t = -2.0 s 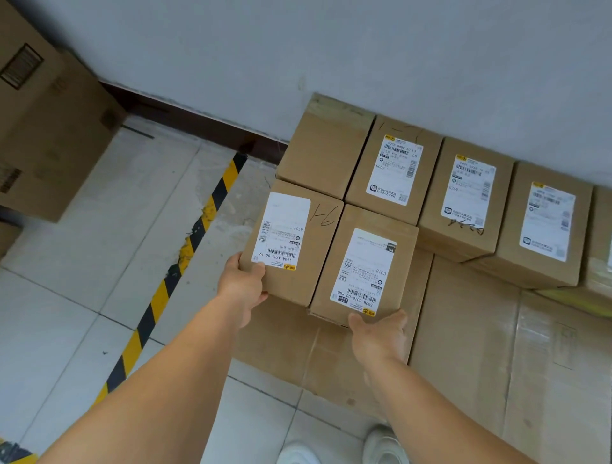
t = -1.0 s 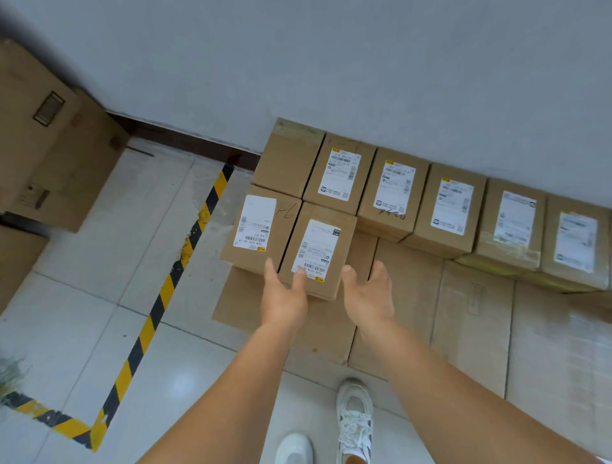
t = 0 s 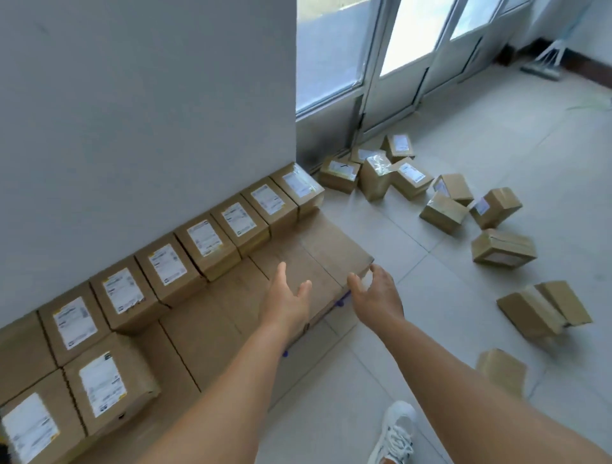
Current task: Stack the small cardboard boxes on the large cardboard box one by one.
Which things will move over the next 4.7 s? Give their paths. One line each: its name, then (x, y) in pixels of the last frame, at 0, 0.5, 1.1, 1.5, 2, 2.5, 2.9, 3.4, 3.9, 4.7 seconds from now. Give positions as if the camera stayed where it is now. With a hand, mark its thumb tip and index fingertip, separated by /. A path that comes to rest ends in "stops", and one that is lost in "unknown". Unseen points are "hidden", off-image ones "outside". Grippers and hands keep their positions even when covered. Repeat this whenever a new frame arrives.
small taped cardboard box marked 1-5: (376, 175) (376, 175) (376, 175) (376, 175) (376, 175) (376, 175) (374, 173) (385, 156) (381, 140) (319, 240)
small cardboard box with white label: (410, 178) (410, 178) (410, 178) (410, 178) (410, 178) (410, 178) (408, 176) (413, 152) (406, 127) (345, 200)
left hand: (306, 276)/(281, 257) (455, 209)/(424, 195) (445, 143)/(420, 139) (430, 120)/(407, 118) (412, 131)/(394, 129) (394, 159)/(372, 152) (389, 162)/(370, 157) (394, 140)/(373, 144) (392, 125)/(375, 140) (334, 235)/(320, 266)
right hand: (352, 271)/(373, 261) (503, 207)/(510, 207) (490, 135)/(495, 139) (462, 119)/(467, 123) (439, 137)/(444, 136) (411, 176)/(421, 162) (408, 184)/(417, 165) (413, 156)/(424, 143) (413, 131)/(418, 117) (354, 218)/(353, 190)

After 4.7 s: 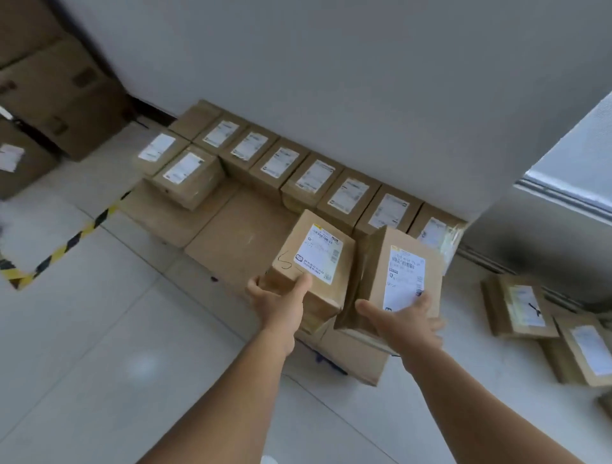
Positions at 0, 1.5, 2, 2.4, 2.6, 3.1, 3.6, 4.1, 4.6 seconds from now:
small taped cardboard box marked 1-5: (311, 266) (212, 191) (216, 190) (215, 189) (211, 184) (210, 184) (210, 184) (210, 184) hidden
small cardboard box with white label: (396, 287) (258, 209) (252, 208) (252, 208) (249, 206) stops
left hand: (306, 273)/(266, 272) (200, 194)/(186, 200) (203, 203)/(203, 208) (202, 201)/(202, 207) (204, 196)/(203, 207) (213, 183)/(208, 170) (243, 195)/(251, 176) (363, 290)/(376, 254) (580, 405)/(559, 339)
right hand: (356, 302)/(422, 294) (220, 212)/(266, 209) (222, 214)/(260, 209) (224, 214)/(261, 210) (223, 211)/(261, 205) (244, 197)/(274, 197) (279, 215)/(320, 230) (413, 339)/(465, 374) outside

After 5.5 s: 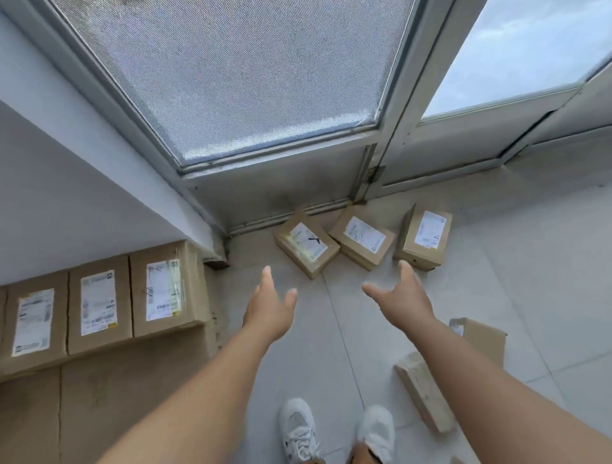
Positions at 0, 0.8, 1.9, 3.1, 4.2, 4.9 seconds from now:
small cardboard box with thick black mark on label: (307, 244) (307, 242) (298, 252) (99, 373) outside outside
small cardboard box with thin scribble on label: (362, 237) (359, 236) (344, 244) (228, 295) outside (68, 419)
left hand: (291, 286)/(264, 263) (308, 256)/(291, 256) (291, 262)/(282, 259) (30, 457)/(39, 432) outside outside
right hand: (364, 278)/(401, 256) (361, 258)/(377, 223) (346, 251)/(355, 245) (237, 331)/(258, 291) outside (57, 447)/(76, 428)

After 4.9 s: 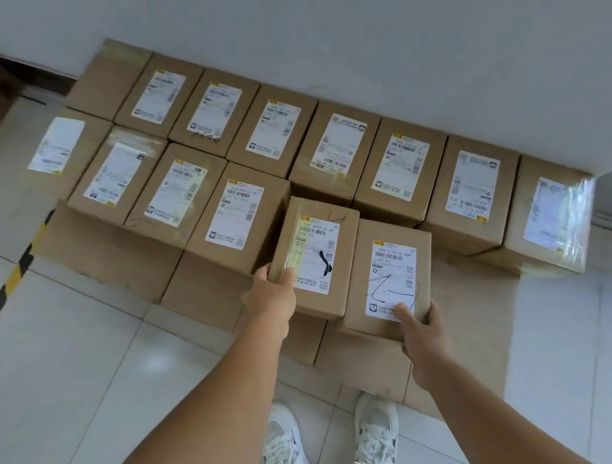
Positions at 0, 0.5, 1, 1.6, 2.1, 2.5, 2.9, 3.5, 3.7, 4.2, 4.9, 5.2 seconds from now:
small cardboard box with thick black mark on label: (314, 256) (305, 242) stops
small cardboard box with thin scribble on label: (388, 280) (379, 265) (374, 257) stops
left hand: (287, 265)/(272, 262) (297, 274)/(290, 280) (328, 273)/(274, 251) outside/(571, 201) unknown
right hand: (396, 303)/(407, 296) (390, 298)/(409, 287) (402, 281)/(433, 266) outside unknown

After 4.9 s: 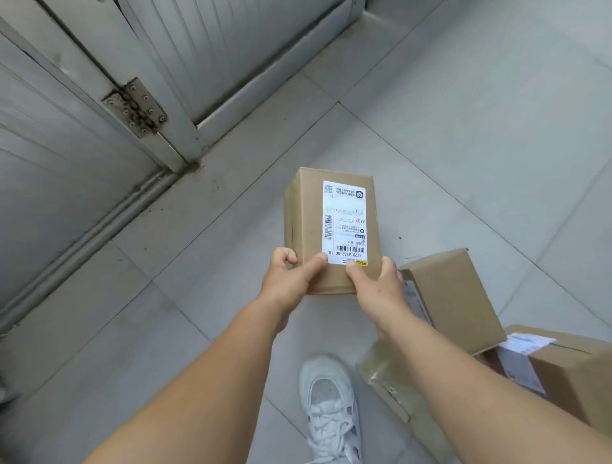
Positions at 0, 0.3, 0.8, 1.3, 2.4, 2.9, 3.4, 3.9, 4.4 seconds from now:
small cardboard box with white label: (334, 230) (333, 293) (320, 365) (297, 386) outside outside outside outside outside
small cardboard box with wide shiny tape: (402, 392) (402, 392) (402, 392) (409, 383) outside outside outside hidden hidden
left hand: (322, 254)/(295, 264) (340, 337)/(285, 313) (328, 422)/(274, 374) (311, 463)/(244, 410) unknown
right hand: (351, 259)/(379, 251) (378, 342)/(402, 317) (418, 452)/(459, 376) (405, 456)/(460, 379) unknown

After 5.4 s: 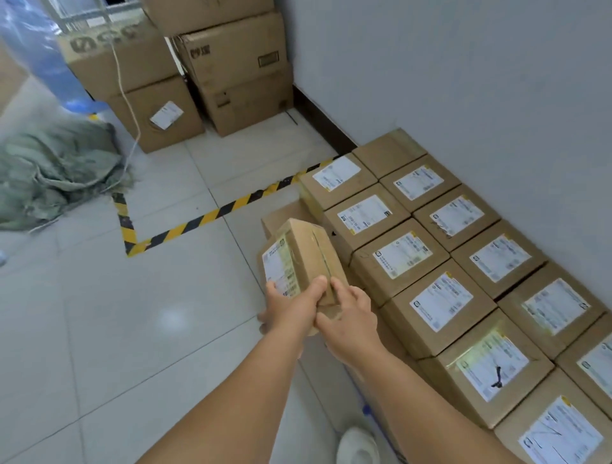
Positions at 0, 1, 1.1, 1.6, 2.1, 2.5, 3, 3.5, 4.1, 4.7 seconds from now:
small cardboard box with wide shiny tape: (301, 268) (294, 211) (295, 210) (292, 208) (294, 216) (294, 216) hidden hidden hidden hidden
left hand: (322, 278)/(272, 278) (298, 240)/(283, 226) (301, 241)/(283, 226) (304, 233)/(283, 221) (327, 248)/(317, 224) (425, 390)/(423, 343) outside outside outside outside
right hand: (314, 308)/(331, 274) (307, 234)/(320, 216) (307, 234)/(321, 214) (308, 230)/(317, 211) (364, 257)/(389, 244) (487, 461)/(533, 449) outside unknown

